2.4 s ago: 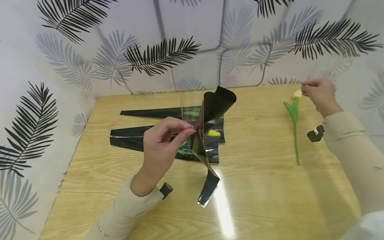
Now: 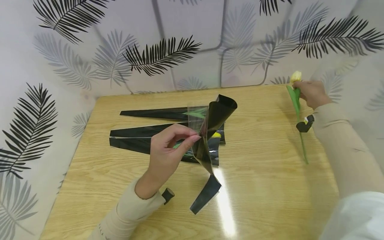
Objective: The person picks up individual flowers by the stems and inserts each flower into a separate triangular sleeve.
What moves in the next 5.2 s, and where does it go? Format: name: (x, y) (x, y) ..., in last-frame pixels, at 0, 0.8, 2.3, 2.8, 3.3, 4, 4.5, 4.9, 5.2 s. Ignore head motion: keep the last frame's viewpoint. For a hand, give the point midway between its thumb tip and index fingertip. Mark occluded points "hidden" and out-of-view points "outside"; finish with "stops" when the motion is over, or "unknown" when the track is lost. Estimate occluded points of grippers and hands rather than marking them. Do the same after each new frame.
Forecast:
black triangular flower sleeve with clear front: (206, 147) (196, 145) (190, 152) (193, 152) (197, 152) (197, 154) (192, 159) (194, 158) (197, 153)
cream tulip with green stem: (298, 113) (291, 92) hidden (316, 68) hidden hidden hidden hidden (233, 126)
left hand: (197, 137) (187, 133) (186, 143) (190, 144) (194, 142) (197, 141) (200, 135) (201, 132) (201, 130)
right hand: (285, 88) (274, 66) unknown

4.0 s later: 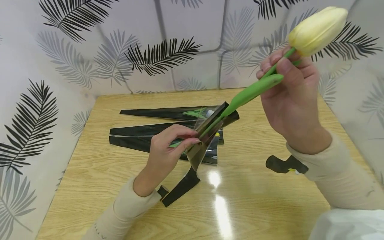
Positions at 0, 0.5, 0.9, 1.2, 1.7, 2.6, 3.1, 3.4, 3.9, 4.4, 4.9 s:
black triangular flower sleeve with clear front: (197, 151) (193, 154) (195, 154) (198, 149) (197, 149) (204, 147) (201, 146) stops
cream tulip with green stem: (257, 89) (245, 84) (237, 95) (234, 98) (228, 109) (222, 120) (216, 125) (213, 126) (213, 126) (212, 130) (211, 129)
left hand: (198, 137) (201, 132) (202, 128) (202, 127) (202, 127) (205, 127) (204, 126) (204, 124) (205, 126) (207, 128) (206, 124)
right hand: (273, 65) (273, 52) (255, 69) (246, 79) (237, 90) (231, 107) (227, 113) (228, 113) (226, 114) (230, 117) (221, 118)

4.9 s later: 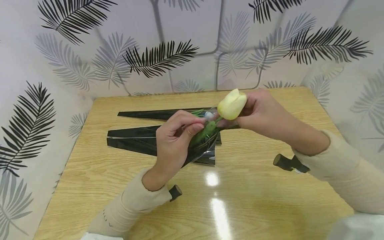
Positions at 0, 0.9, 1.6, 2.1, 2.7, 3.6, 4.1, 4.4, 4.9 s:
black triangular flower sleeve with clear front: (197, 147) (198, 147) (198, 143) (195, 142) (189, 137) (204, 138) (205, 132) (193, 130) (183, 139)
cream tulip with green stem: (208, 129) (207, 130) (208, 130) (204, 128) (194, 124) (210, 117) (208, 118) (197, 123) (188, 134)
left hand: (203, 124) (204, 125) (203, 121) (196, 119) (185, 115) (197, 114) (193, 108) (191, 104) (198, 123)
right hand: (218, 119) (217, 121) (229, 121) (237, 107) (235, 119) (227, 111) (232, 104) (225, 114) (218, 132)

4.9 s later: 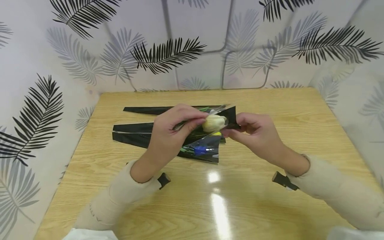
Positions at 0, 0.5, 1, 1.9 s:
black triangular flower sleeve with clear front: (189, 135) (168, 160) (167, 163) (169, 168)
cream tulip with green stem: (195, 131) (195, 154) (178, 160) (182, 168)
left hand: (205, 120) (210, 144) (212, 156) (220, 164)
right hand: (224, 130) (222, 150) (223, 160) (232, 170)

